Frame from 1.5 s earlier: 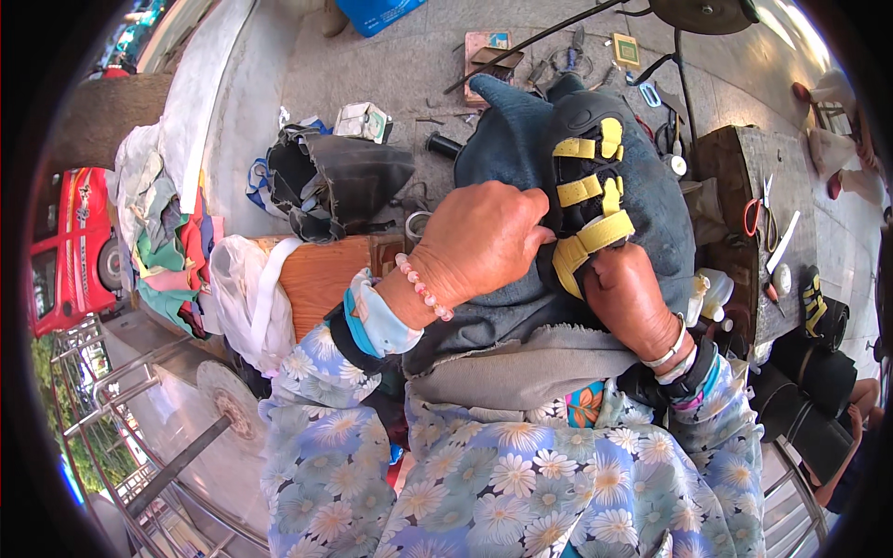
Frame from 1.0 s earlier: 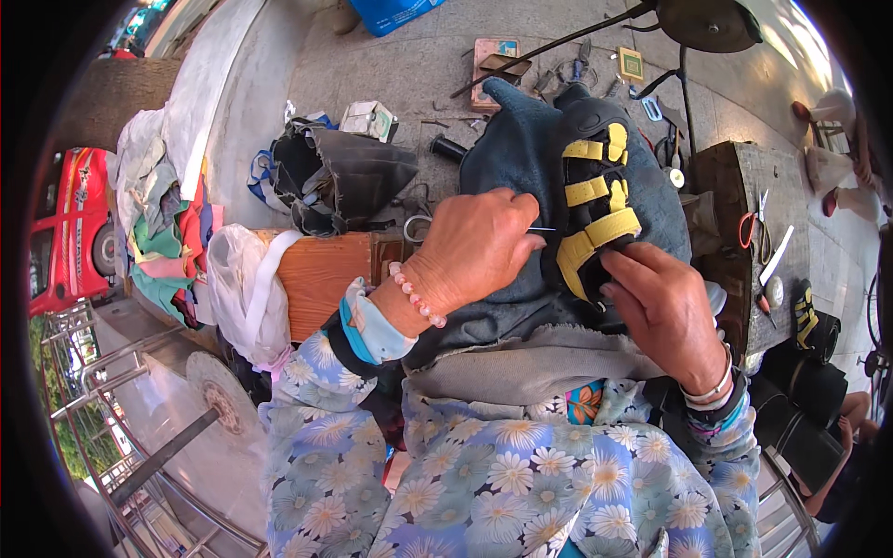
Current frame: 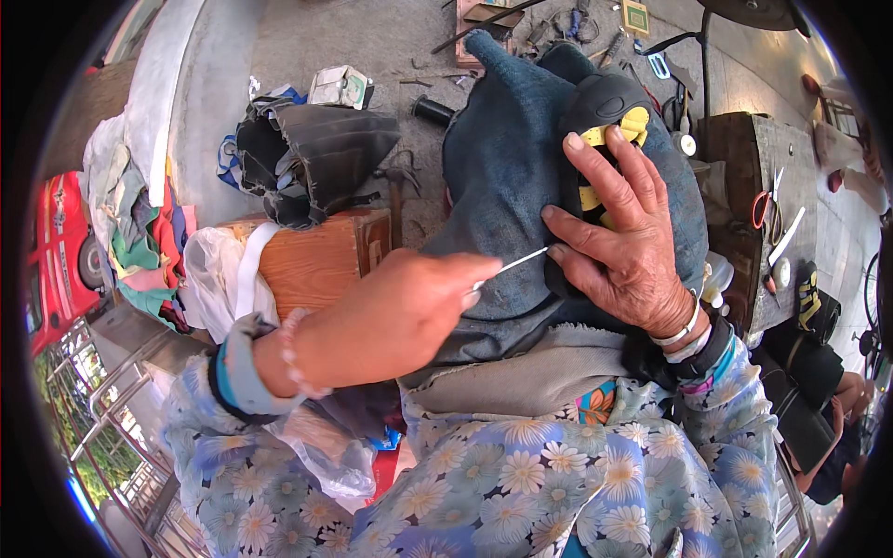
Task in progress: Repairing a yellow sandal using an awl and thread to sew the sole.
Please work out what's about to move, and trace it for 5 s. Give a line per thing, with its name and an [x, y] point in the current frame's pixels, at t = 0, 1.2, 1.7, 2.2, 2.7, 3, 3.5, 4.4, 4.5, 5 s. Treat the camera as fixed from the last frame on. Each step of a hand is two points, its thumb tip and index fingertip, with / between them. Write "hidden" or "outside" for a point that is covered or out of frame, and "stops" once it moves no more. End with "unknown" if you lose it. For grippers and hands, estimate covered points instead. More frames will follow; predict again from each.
yellow and black sandal: [606, 170] [616, 189] [613, 189] [614, 180] [618, 185] [616, 184] [609, 186] [589, 187] [596, 188] [622, 190]
metal sewing awl: [488, 278] [517, 302] [447, 329] [549, 296] [571, 281] [573, 276] [555, 277] [496, 258] [508, 259] [511, 271]
left hand: [449, 301]/[485, 268] [526, 313]/[516, 305] [471, 357]/[460, 357] [541, 285]/[548, 272] [563, 282]/[555, 247] [560, 276]/[552, 246] [555, 282]/[554, 246] [535, 266]/[514, 227] [539, 275]/[522, 225] [470, 299]/[505, 266]
right hand: [572, 261]/[560, 224] [621, 270]/[613, 249] [611, 259]/[605, 246] [611, 256]/[601, 248] [620, 269]/[603, 258] [624, 273]/[611, 260] [663, 270]/[656, 242] [652, 312]/[670, 277] [624, 336]/[636, 288] [585, 286]/[602, 264]

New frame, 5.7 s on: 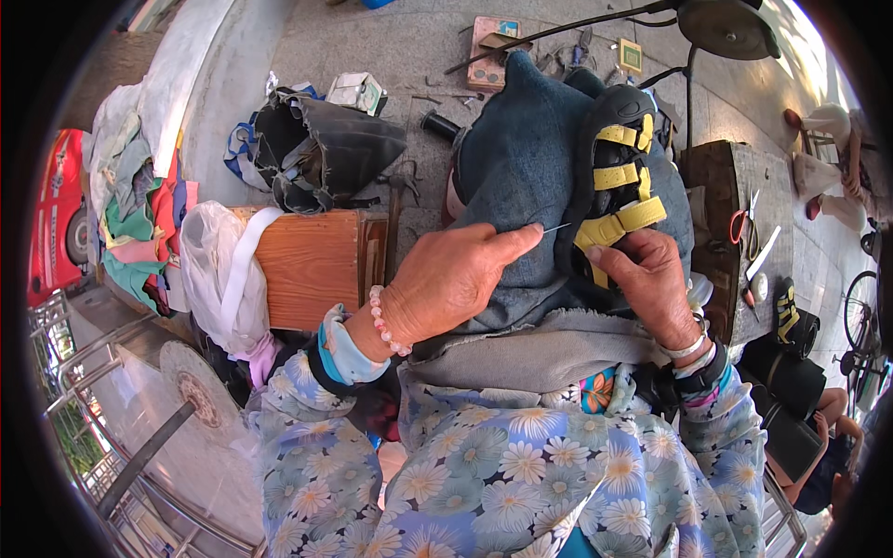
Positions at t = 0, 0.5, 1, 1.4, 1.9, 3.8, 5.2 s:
yellow and black sandal: [617, 188] [614, 188] [613, 188] [610, 190] [611, 189] [609, 189] [565, 161]
metal sewing awl: [541, 233] [521, 238] [551, 231] [545, 237] [538, 243] hidden hidden
left hand: [501, 261]/[533, 232] [489, 265]/[539, 234] [499, 260]/[543, 234] [503, 257]/[547, 240] [540, 244]/[555, 239] [553, 243]/[563, 232] [468, 219]/[502, 220]
right hand: [590, 252]/[600, 263] [586, 252]/[592, 257] [584, 251]/[576, 243] [587, 252]/[577, 239] [586, 248]/[579, 240] [588, 243]/[582, 245] [573, 275]/[566, 263]

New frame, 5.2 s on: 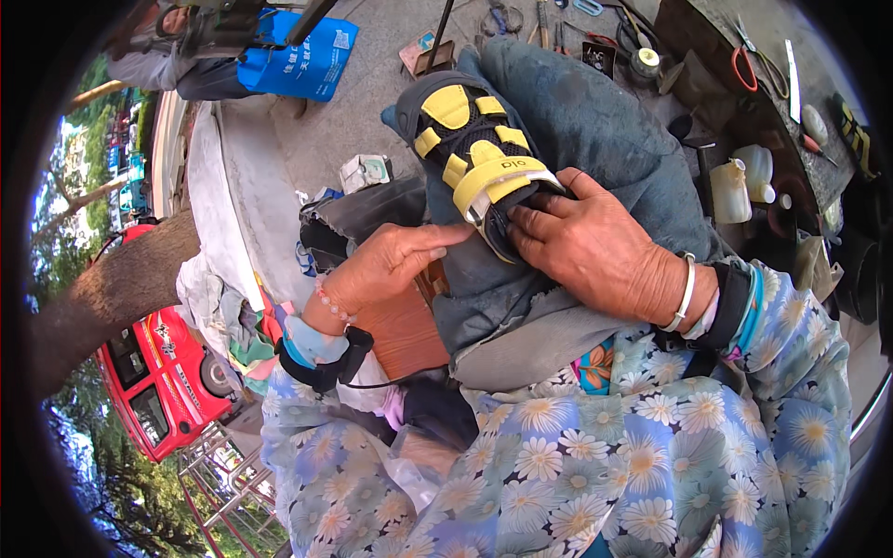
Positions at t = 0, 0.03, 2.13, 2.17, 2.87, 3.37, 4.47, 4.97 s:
yellow and black sandal: [474, 156] [474, 157] [507, 144] [506, 144] [502, 140] [489, 155] [486, 148] [490, 147]
metal sewing awl: hidden hidden [508, 217] [508, 218] [489, 226] [455, 221] [461, 218] [471, 217]
left hand: [436, 253]/[468, 235] [435, 253]/[468, 235] [477, 255]/[502, 221] [476, 254]/[500, 223] [491, 234]/[494, 216] [447, 232]/[449, 227] [457, 229]/[449, 226] [463, 219]/[457, 223]
right hand: [549, 250]/[540, 241] [550, 250]/[541, 241] [554, 234]/[546, 214] [554, 234]/[546, 214] [560, 234]/[547, 212] [622, 191]/[614, 176] [519, 215]/[512, 205] [529, 212]/[524, 195]

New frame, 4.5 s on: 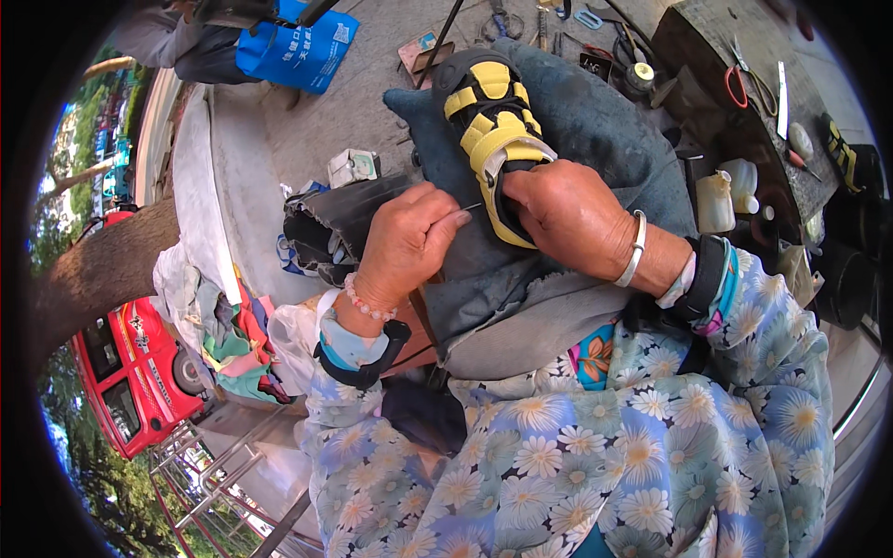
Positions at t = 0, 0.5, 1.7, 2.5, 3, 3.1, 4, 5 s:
yellow and black sandal: [495, 142] [498, 141] [501, 141] [529, 132] [541, 148] [544, 151] [527, 135] [522, 137]
metal sewing awl: [465, 209] [474, 209] [441, 212] [467, 237] [465, 285] [477, 265] [442, 299] [480, 230]
left hand: [460, 220]/[452, 217] [466, 211]/[459, 215] [472, 214]/[435, 221] [439, 276]/[471, 221] [449, 303]/[484, 270] [442, 307]/[475, 263] [457, 300]/[445, 294] [502, 232]/[487, 216]
right hand: [523, 209]/[517, 199] [532, 207]/[528, 190] [549, 221]/[530, 208] [521, 231]/[496, 201] [532, 259]/[501, 235] [531, 262]/[499, 241] [541, 274]/[486, 212] [545, 240]/[484, 197]

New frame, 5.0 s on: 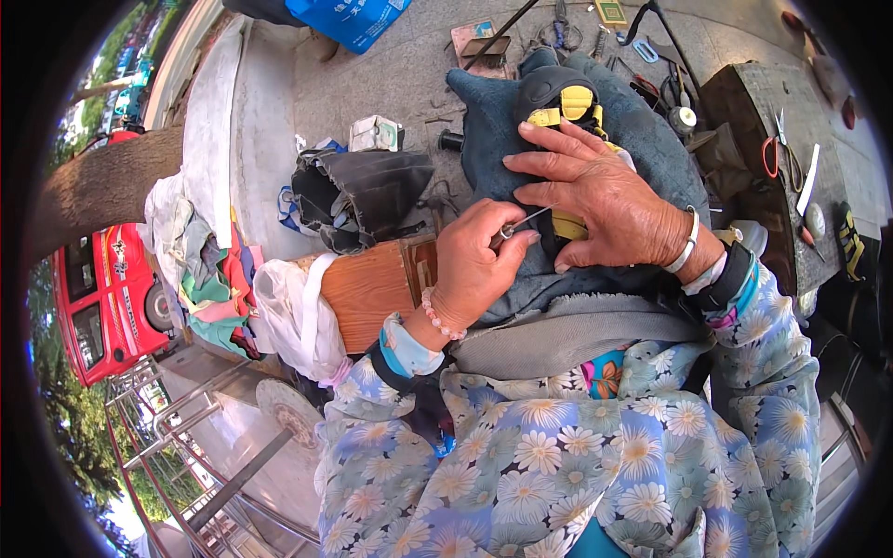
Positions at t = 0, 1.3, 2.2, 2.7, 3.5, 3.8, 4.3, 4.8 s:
yellow and black sandal: [572, 151] [578, 152] [596, 166] [596, 166] [629, 172] [608, 172] [595, 175] [575, 168]
metal sewing awl: [509, 230] [412, 239] [426, 250] [482, 222] [484, 228] [457, 225] [421, 230] [535, 241]
thin black thread: hidden hidden [484, 231] [524, 206] [557, 219] [538, 220] [515, 214] hidden
left hand: [530, 237]/[520, 218] [429, 228]/[430, 247] [451, 245]/[452, 233] [493, 216]/[492, 194] [505, 223]/[502, 228] [484, 224]/[482, 231] [465, 205]/[475, 219] [551, 253]/[537, 223]
right hand: [570, 255]/[526, 200] [554, 232]/[551, 215] [656, 228]/[655, 191] [659, 233]/[656, 215] [712, 210]/[694, 195] [708, 205]/[693, 195] [728, 209]/[725, 191] [612, 245]/[594, 218]

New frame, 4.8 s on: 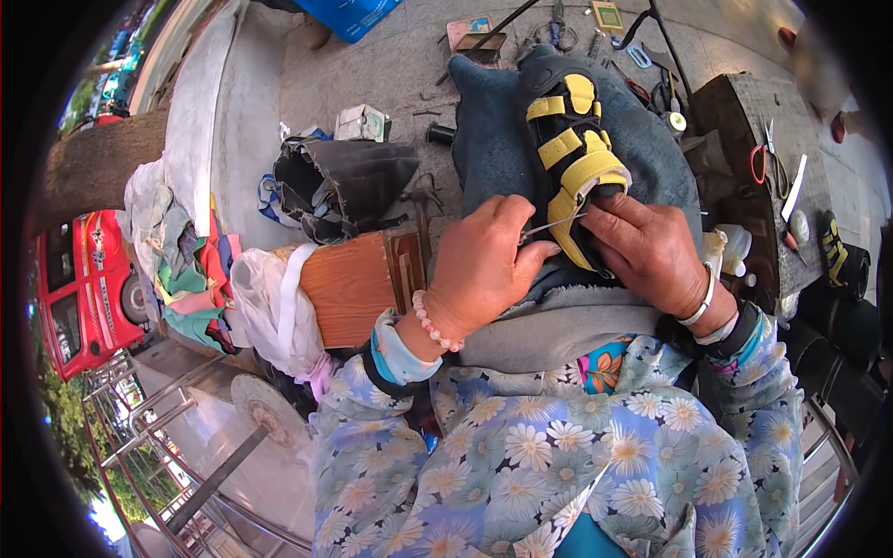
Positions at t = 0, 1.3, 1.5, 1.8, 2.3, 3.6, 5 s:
yellow and black sandal: [575, 160] [576, 147] [580, 139] [571, 138] [566, 156] [576, 154] [585, 157]
metal sewing awl: [527, 234] [508, 242] [509, 239] [498, 229] [424, 233] [513, 228] [533, 219]
left hand: [543, 247]/[530, 216] [531, 223]/[514, 211] [539, 223]/[515, 209] [532, 221]/[513, 204] [424, 250]/[422, 222] [478, 272]/[509, 233] [476, 251]/[521, 229]
right hand: [604, 241]/[588, 213] [718, 209]/[703, 260] [728, 187]/[713, 247] [724, 165]/[712, 207] [599, 259]/[599, 217] [560, 239]/[567, 231] [561, 231]/[560, 231]

